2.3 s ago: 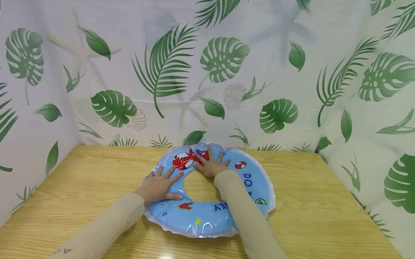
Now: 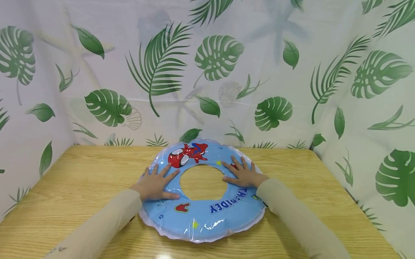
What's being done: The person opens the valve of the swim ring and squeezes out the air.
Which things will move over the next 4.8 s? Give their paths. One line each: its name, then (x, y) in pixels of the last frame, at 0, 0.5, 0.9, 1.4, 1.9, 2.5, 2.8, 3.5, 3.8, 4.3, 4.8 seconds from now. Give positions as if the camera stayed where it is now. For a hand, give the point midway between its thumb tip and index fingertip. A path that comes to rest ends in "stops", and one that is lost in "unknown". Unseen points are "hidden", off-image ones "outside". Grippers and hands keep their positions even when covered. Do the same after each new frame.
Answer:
left hand: (188, 178) (202, 187) (217, 222) unknown

